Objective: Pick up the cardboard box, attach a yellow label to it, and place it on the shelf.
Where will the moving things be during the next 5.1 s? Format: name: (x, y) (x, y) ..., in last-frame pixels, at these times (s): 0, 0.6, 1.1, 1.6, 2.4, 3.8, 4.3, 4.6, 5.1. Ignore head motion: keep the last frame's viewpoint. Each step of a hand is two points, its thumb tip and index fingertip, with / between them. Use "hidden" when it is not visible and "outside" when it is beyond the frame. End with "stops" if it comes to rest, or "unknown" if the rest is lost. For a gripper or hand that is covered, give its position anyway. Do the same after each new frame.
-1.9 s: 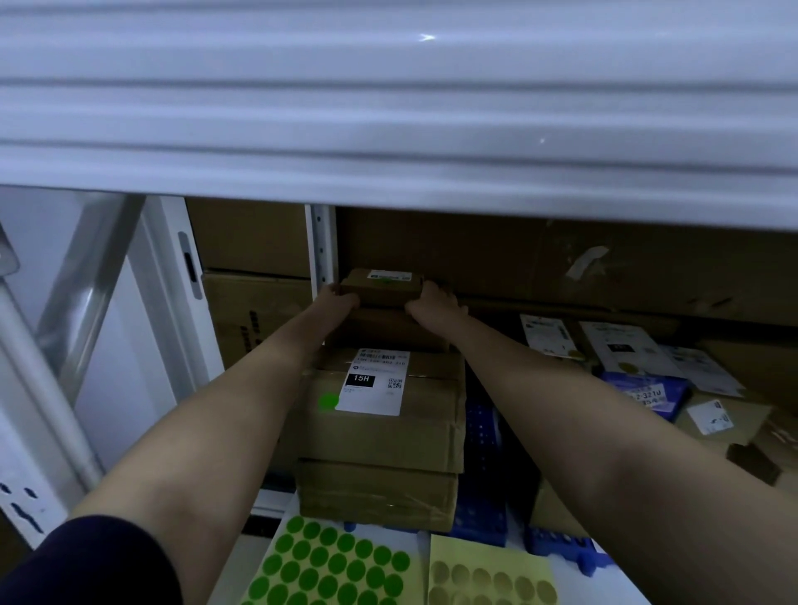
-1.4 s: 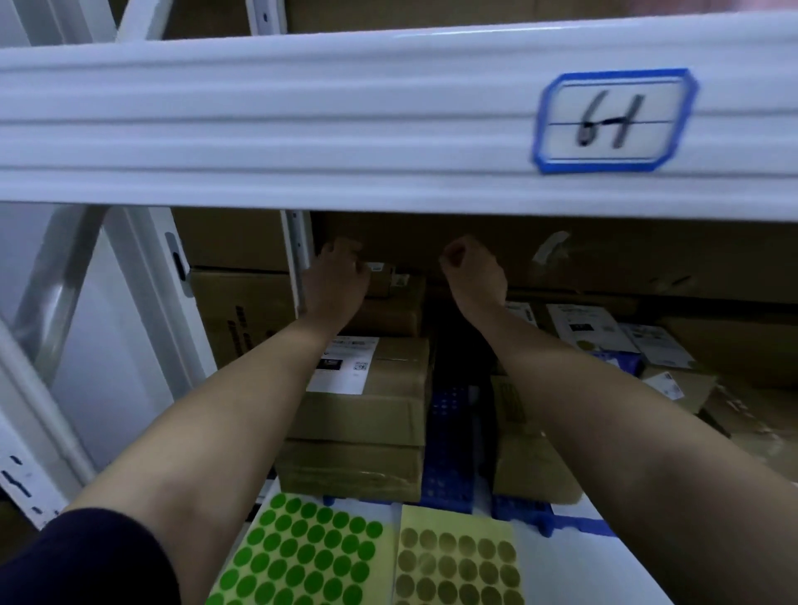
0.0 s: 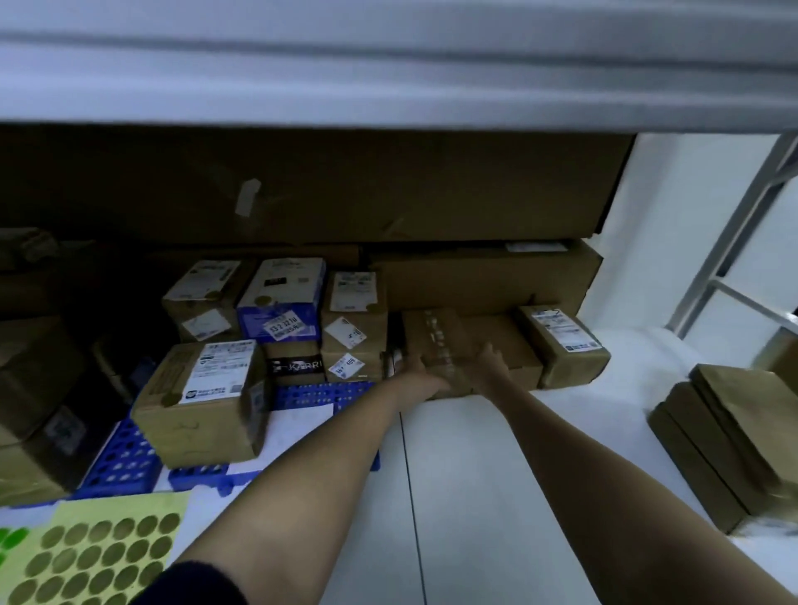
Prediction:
taped cardboard box with 15H label: (439, 347) (443, 346) (437, 358) (358, 344) (214, 322) hidden (146, 398) (212, 450) (254, 555)
left hand: (453, 387)/(414, 349) (445, 368)/(431, 350) (426, 372)/(394, 330) (355, 397)/(321, 317) (160, 351)/(201, 342) unknown
right hand: (458, 365)/(481, 349) (463, 354)/(480, 342) (469, 348)/(481, 316) (326, 331)/(338, 299) (305, 312)/(343, 310) unknown

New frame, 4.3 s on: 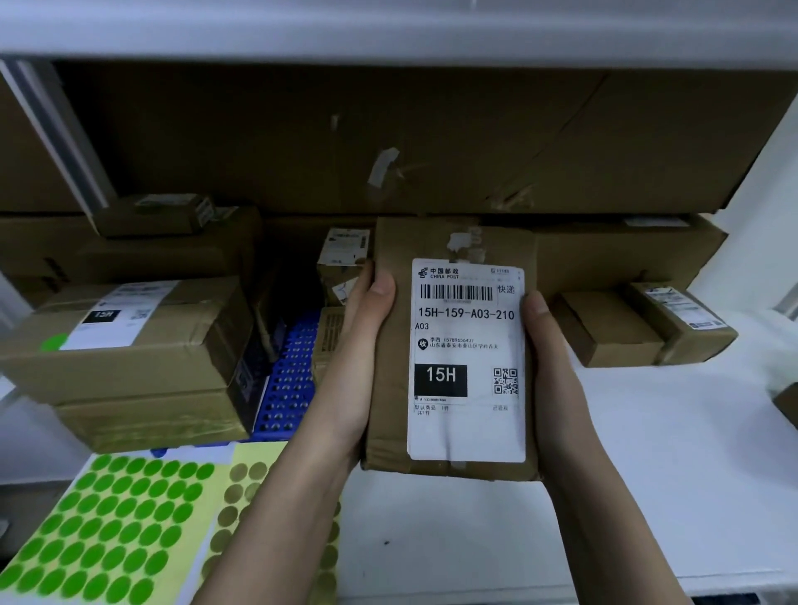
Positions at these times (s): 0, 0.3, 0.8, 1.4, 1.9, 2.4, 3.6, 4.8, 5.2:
taped cardboard box with 15H label: (454, 348) (463, 401) (456, 500) (442, 507) stops
sheet of yellow round stickers: (247, 511) (247, 511) (247, 511) (247, 511) (247, 511) (266, 550) (273, 549) stops
left hand: (394, 282)/(411, 273) (415, 339)/(409, 329) (411, 443)/(420, 445) (397, 451)/(416, 459) (352, 443)/(357, 442) (227, 469)/(235, 457) (240, 466)/(242, 457) (235, 463)/(233, 453) (233, 461)/(232, 454)
right hand: (523, 299)/(474, 297) (515, 352)/(468, 353) (489, 440)/(456, 454) (466, 445)/(450, 450) (473, 411)/(475, 396) (256, 456)/(249, 454) (241, 475)/(251, 453) (246, 464)/(249, 461) (247, 471)/(247, 467)

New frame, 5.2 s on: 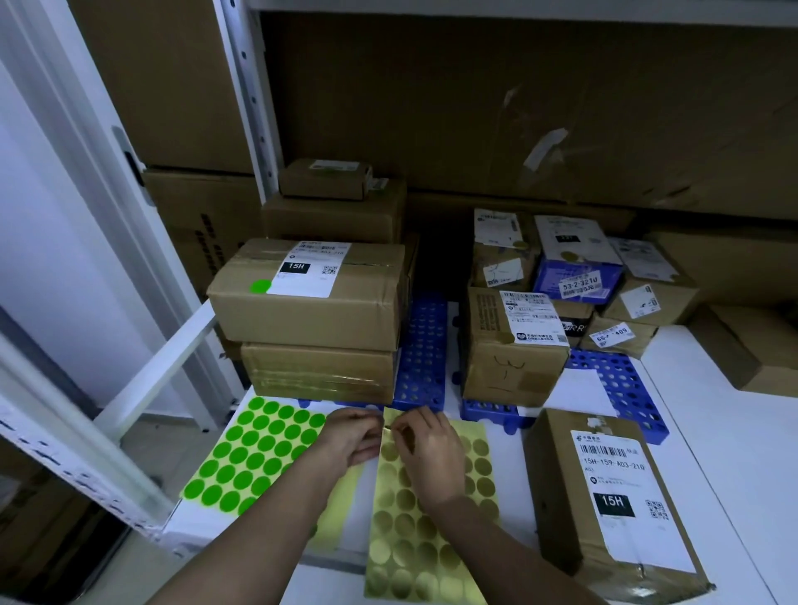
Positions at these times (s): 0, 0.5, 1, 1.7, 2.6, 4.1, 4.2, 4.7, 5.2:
taped cardboard box with 15H label: (614, 501) (614, 501) (614, 501) (614, 501) (614, 501) (617, 503) (618, 504) (610, 506) (667, 436)
sheet of yellow round stickers: (421, 514) (417, 510) (419, 493) stops
yellow round sticker: (388, 428) (392, 427) (423, 398) (621, 474) (641, 550) (633, 549) (763, 351) stops
left hand: (381, 421)/(382, 414) (374, 419)/(375, 417) (416, 395)/(415, 407) (592, 458)/(600, 465) (595, 535)/(586, 532) (590, 534)/(568, 463) (585, 533)/(567, 464) (554, 501)/(558, 467) (620, 432)/(637, 412)
right hand: (394, 432)/(396, 428) (400, 425)/(399, 425) (432, 397)/(428, 397) (613, 466)/(620, 473) (625, 537)/(628, 541) (632, 550)/(629, 482) (636, 548)/(629, 485) (673, 496)/(634, 481) (703, 437)/(685, 420)

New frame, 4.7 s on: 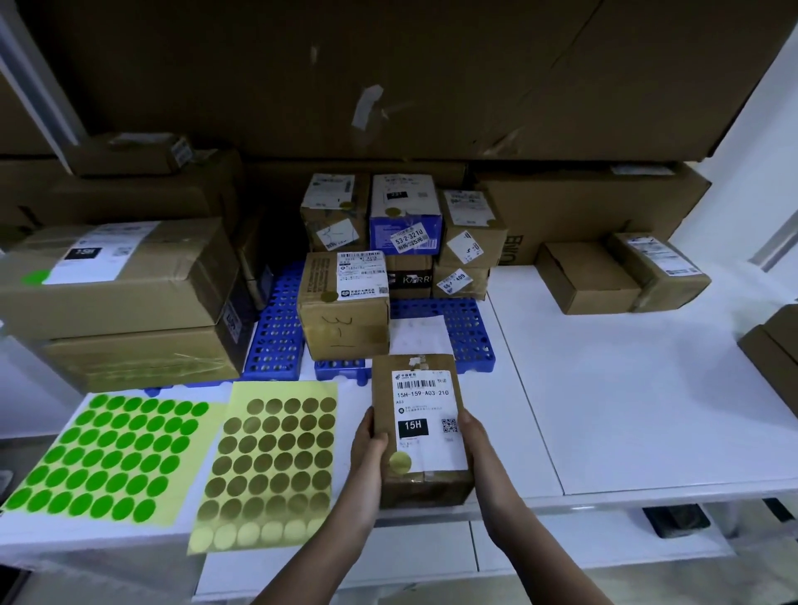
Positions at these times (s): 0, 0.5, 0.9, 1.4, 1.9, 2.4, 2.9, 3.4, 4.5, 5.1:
taped cardboard box with 15H label: (420, 429) (456, 361) (439, 324) (437, 320) (468, 330) (457, 308) (442, 304) (442, 314) stops
left hand: (378, 435)/(385, 406) (415, 365)/(429, 345) (410, 359)/(414, 348) (415, 362)/(413, 348) (431, 314)/(436, 349) (441, 300)/(439, 328) (441, 326)/(441, 335) (455, 339)/(462, 344) (607, 292)/(584, 288) (607, 273)/(567, 290)
right hand: (456, 410)/(439, 404) (484, 356)/(482, 345) (463, 309)/(452, 312) (461, 311)/(454, 310) (516, 287)/(492, 298) (514, 289)/(498, 298) (497, 292)/(490, 297) (511, 293)/(501, 301) (622, 288)/(639, 278) (624, 288)/(639, 288)

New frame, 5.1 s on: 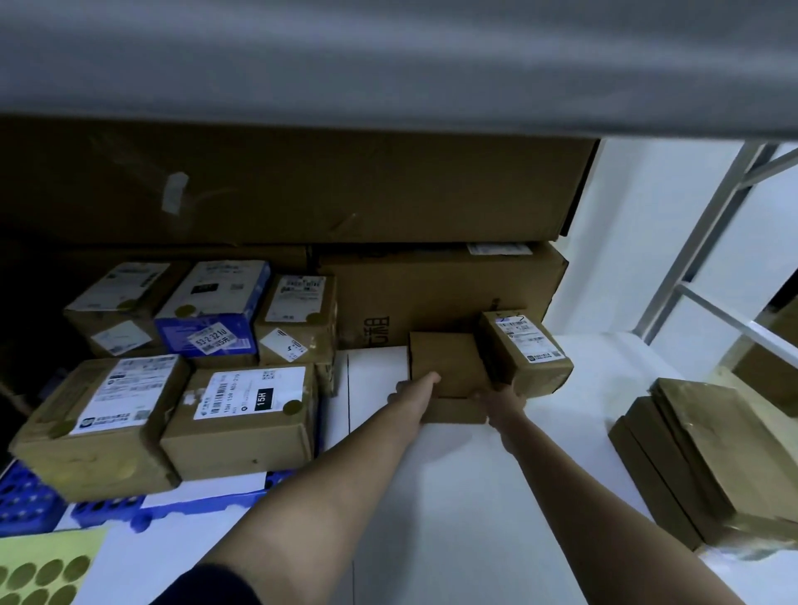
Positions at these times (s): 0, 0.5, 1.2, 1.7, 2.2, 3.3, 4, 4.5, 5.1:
flat cardboard mailer box: (449, 375) (447, 416) (276, 365) (124, 368) (94, 369) (78, 450) (26, 392) outside (86, 539)
left hand: (443, 371)/(421, 383) (437, 417)/(418, 418) (216, 365)/(239, 348) (84, 416)/(34, 328) (59, 435)/(43, 346) outside/(77, 372) outside outside outside/(18, 478)
right hand: (469, 384)/(497, 379) (476, 418)/(492, 421) (337, 391)/(357, 370) (191, 385)/(220, 363) (200, 331)/(171, 334) (76, 317)/(115, 295) (136, 366)/(162, 326) (96, 433)/(134, 366) (181, 486)/(207, 447)

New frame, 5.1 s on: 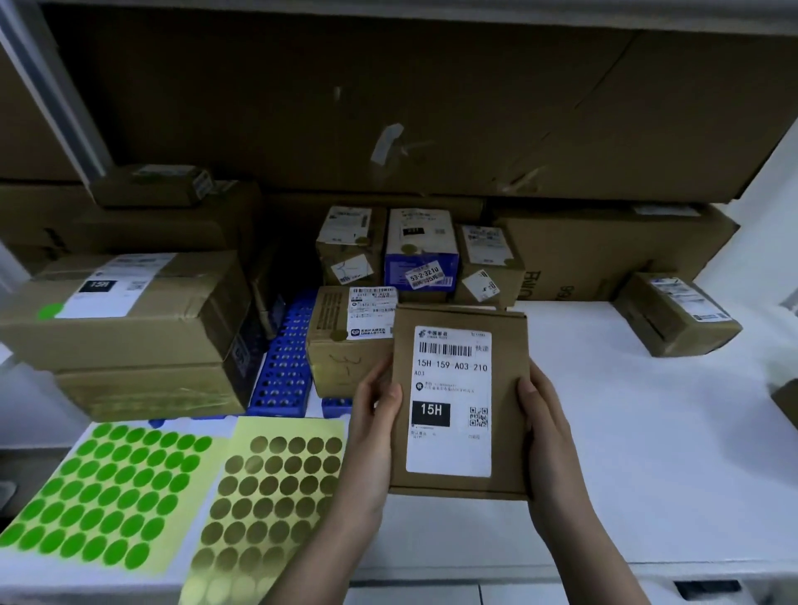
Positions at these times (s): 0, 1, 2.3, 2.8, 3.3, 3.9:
flat cardboard mailer box: (460, 402) (434, 485) stops
sheet of yellow round stickers: (268, 511) (268, 511) (195, 527) (165, 526) (154, 529) (154, 537)
yellow round sticker: hidden (258, 452) hidden hidden (242, 434) (244, 438)
left hand: (397, 381)/(398, 356) (390, 458)/(406, 448) (251, 440)/(250, 429) (245, 436)/(249, 432) (253, 432)/(256, 425) (247, 436)/(244, 441)
right hand: (517, 374)/(514, 350) (470, 463)/(467, 452) (279, 440)/(269, 425) (257, 443)/(264, 419) (253, 429)/(265, 422) (262, 438)/(265, 435)

